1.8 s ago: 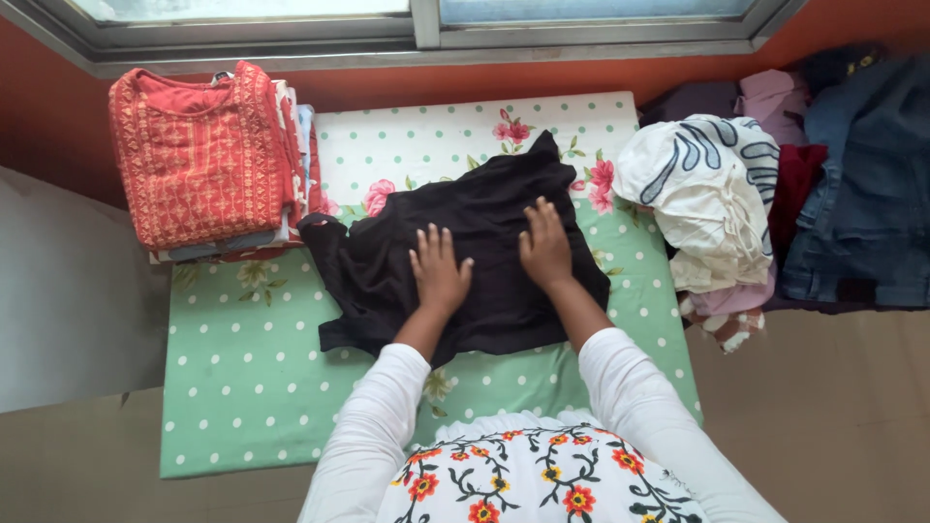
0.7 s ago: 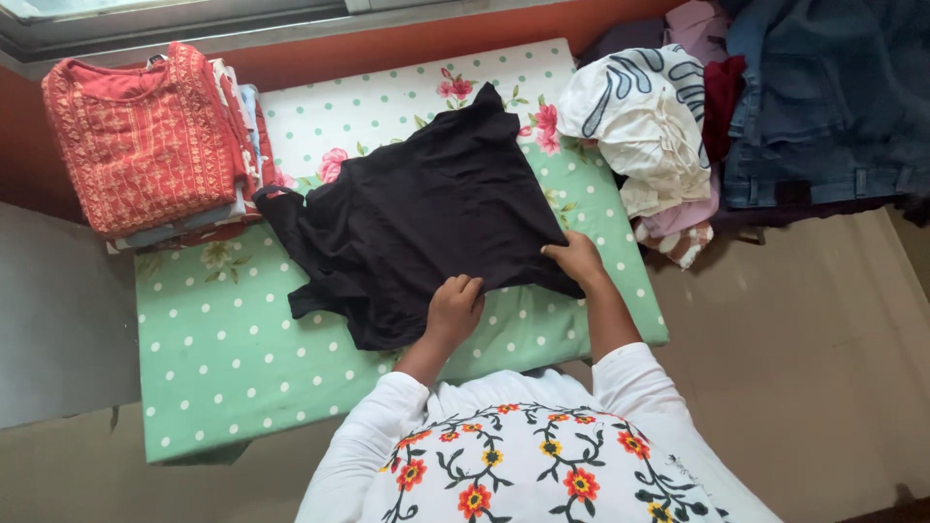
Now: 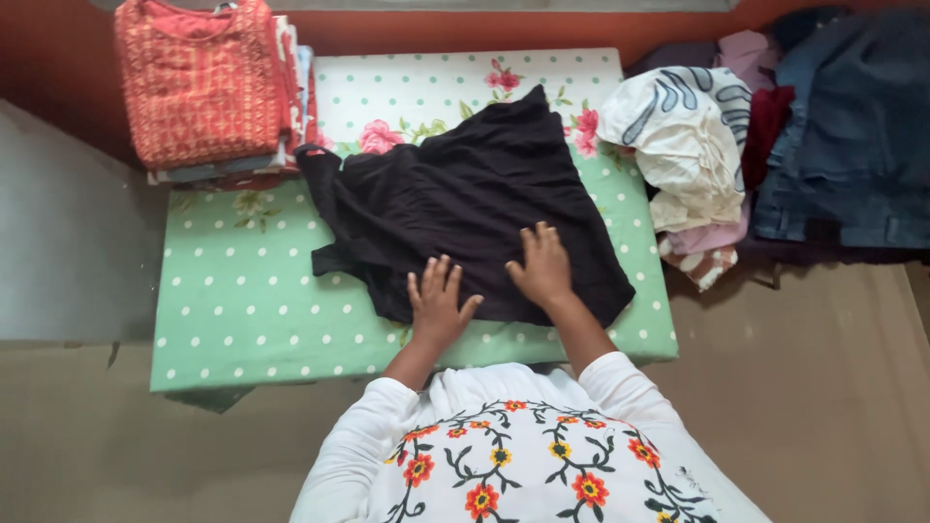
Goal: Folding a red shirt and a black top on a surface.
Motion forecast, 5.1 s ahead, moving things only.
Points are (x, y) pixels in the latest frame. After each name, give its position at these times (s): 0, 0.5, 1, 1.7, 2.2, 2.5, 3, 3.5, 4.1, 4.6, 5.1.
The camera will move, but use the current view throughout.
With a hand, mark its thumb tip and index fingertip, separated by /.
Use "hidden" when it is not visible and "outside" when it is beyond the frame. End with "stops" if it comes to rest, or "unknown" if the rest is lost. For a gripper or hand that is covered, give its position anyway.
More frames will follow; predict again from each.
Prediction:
black sleeveless top: (468, 218) (459, 231) (459, 239) (449, 243) (422, 255) (428, 252) (428, 252) (433, 249) (451, 256) (451, 248) (450, 246)
left hand: (482, 300)/(461, 271) (383, 289)/(338, 274) (319, 262)/(279, 276) (275, 307)/(271, 313) (312, 295)/(300, 283) (387, 281)/(358, 258) (395, 282)/(360, 257) (399, 281)/(366, 255) (469, 262)/(438, 230) (515, 213)/(499, 175) (533, 114)/(529, 98)
right hand: (512, 262)/(532, 225) (408, 334)/(396, 288) (374, 327)/(371, 301) (355, 326)/(338, 310) (346, 302)/(344, 286) (388, 282)/(384, 246) (408, 268)/(415, 228) (423, 263)/(432, 223) (482, 240)/(497, 202) (520, 192)/(539, 157) (550, 138)/(573, 113)

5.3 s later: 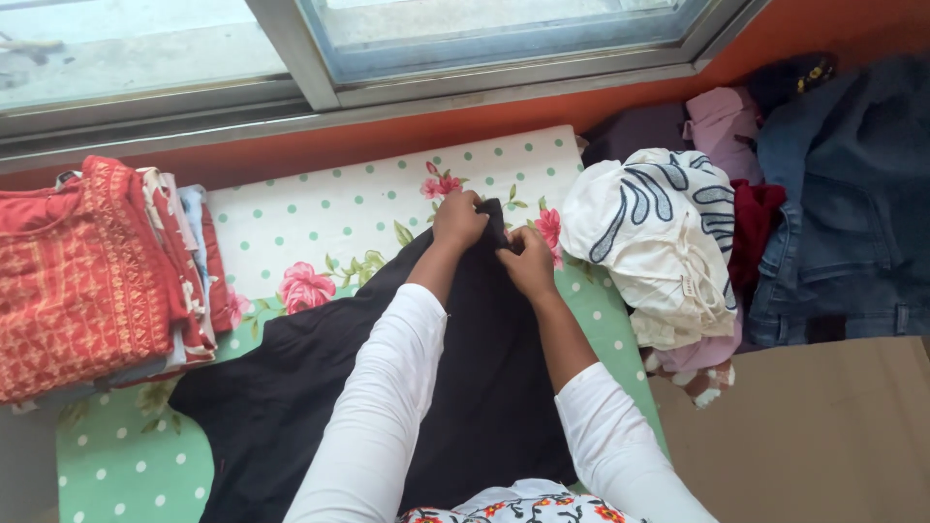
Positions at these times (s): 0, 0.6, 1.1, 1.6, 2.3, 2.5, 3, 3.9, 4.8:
black sleeveless top: (395, 389) (398, 385) (395, 385) (397, 395) (383, 390) (386, 395) (387, 383) (383, 397) (382, 365)
left hand: (486, 216)/(475, 198) (508, 205)/(504, 192) (515, 339)/(501, 301) (495, 425)/(470, 378) (485, 469)/(464, 416) (468, 463)/(441, 413) (382, 464)/(337, 442) (314, 518)/(310, 510) (301, 447)/(295, 439)
right hand: (499, 252)/(511, 243) (511, 237)/(524, 211) (531, 309)/(542, 281) (541, 397)/(534, 381) (585, 398)/(597, 392) (533, 398)/(544, 377) (404, 488)/(395, 425) outside/(337, 505) (484, 374)/(474, 369)

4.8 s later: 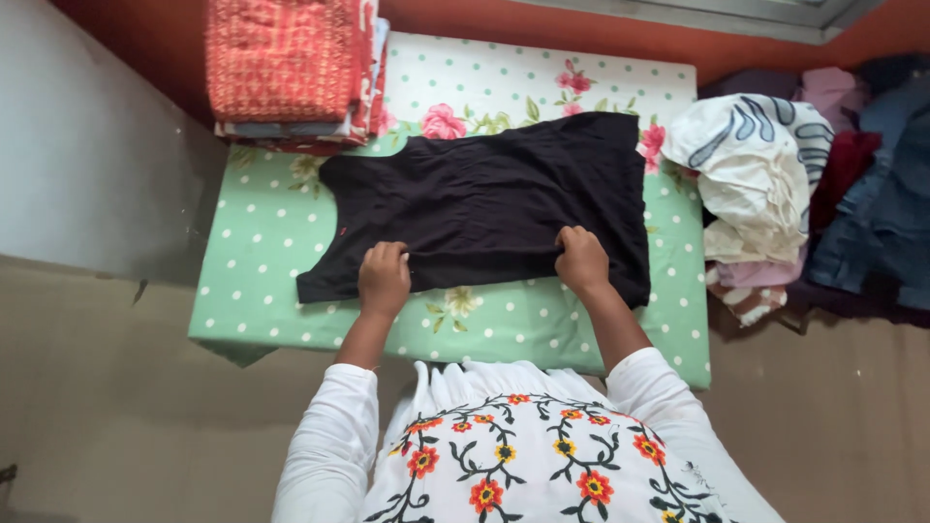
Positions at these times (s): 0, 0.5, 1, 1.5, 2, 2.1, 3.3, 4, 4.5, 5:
black sleeveless top: (487, 211) (499, 212) (497, 224) (494, 229) (487, 222) (490, 218) (498, 211) (491, 213) (487, 213) (485, 208)
left hand: (408, 255)/(405, 247) (546, 258)/(551, 238) (561, 245)/(558, 238) (585, 252)/(580, 225) (582, 297)/(574, 250) (581, 294)/(571, 249) (415, 285)/(387, 253) (327, 276)/(329, 267) (320, 248)/(305, 252) (418, 242)/(406, 217)
right hand: (566, 251)/(560, 244) (582, 251)/(578, 245) (655, 253)/(654, 243) (654, 239)/(660, 226) (652, 256)/(669, 238) (645, 248)/(664, 228) (428, 284)/(427, 240) (407, 253)/(407, 242) (407, 237)/(407, 222) (416, 228)/(418, 193)

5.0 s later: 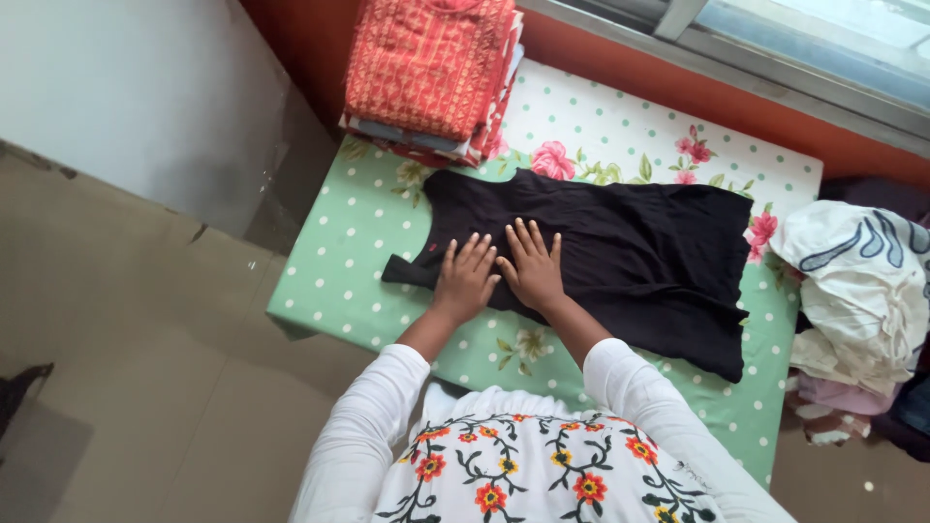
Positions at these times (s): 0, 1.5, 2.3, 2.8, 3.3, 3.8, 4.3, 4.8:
black sleeveless top: (574, 259) (583, 261) (578, 275) (588, 281) (587, 286) (583, 284) (586, 280) (580, 272)
left hand: (497, 275)/(491, 247) (575, 188)/(578, 179) (574, 248)/(570, 236) (675, 262)/(690, 235) (678, 263)/(699, 245) (649, 279)/(673, 264) (634, 278)/(631, 236) (545, 248)/(526, 213)
right hand: (498, 259)/(509, 225) (679, 191)/(678, 184) (680, 256)/(680, 249) (696, 260)/(700, 245) (750, 260)/(748, 242) (771, 309)/(769, 292) (646, 274)/(661, 247) (561, 267)/(579, 234)

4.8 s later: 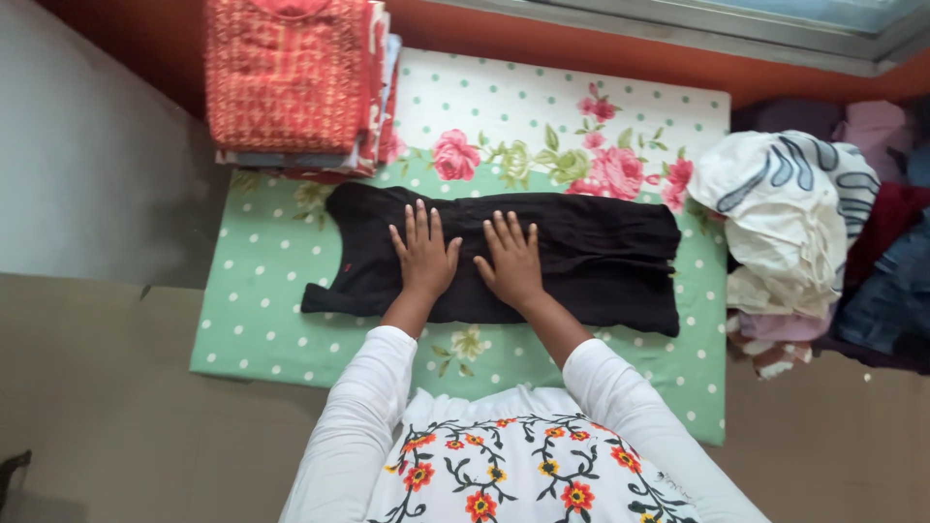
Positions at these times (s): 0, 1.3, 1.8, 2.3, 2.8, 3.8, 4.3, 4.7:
black sleeveless top: (497, 259) (484, 261) (490, 260) (478, 265) (503, 261) (514, 269) (510, 269) (511, 260)
left hand: (458, 240)/(432, 209) (345, 208)/(345, 210) (333, 209)/(320, 207) (356, 208)/(330, 189) (491, 264)/(469, 221) (597, 279)/(579, 238) (536, 243)/(509, 217) (460, 230)/(426, 216)
right hand: (476, 258)/(487, 220) (417, 266)/(409, 256) (391, 234)/(377, 216) (404, 243)/(404, 219) (530, 250)/(541, 213) (659, 246)/(664, 232) (652, 255)/(667, 228) (566, 257)/(566, 232)

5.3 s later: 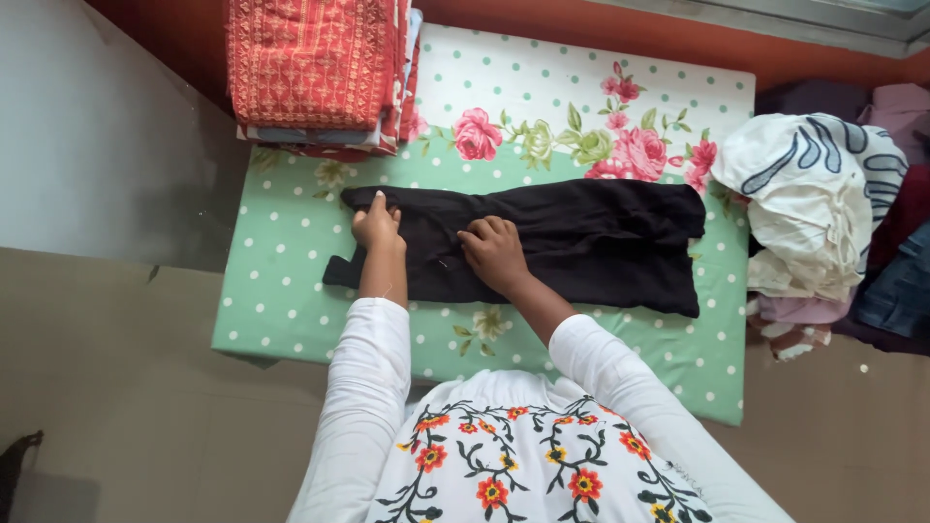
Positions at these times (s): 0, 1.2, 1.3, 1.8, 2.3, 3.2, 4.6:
left hand: (379, 192)/(378, 200) (540, 255)/(544, 235) (555, 263)/(560, 242) (610, 252)/(610, 230) (643, 245)/(641, 230) (604, 301)/(625, 278) (649, 267)/(648, 256)
right hand: (465, 248)/(459, 233) (583, 243)/(596, 215) (617, 252)/(633, 220) (656, 257)/(695, 235) (689, 262)/(699, 255) (695, 298)/(710, 265) (705, 272)/(724, 255)

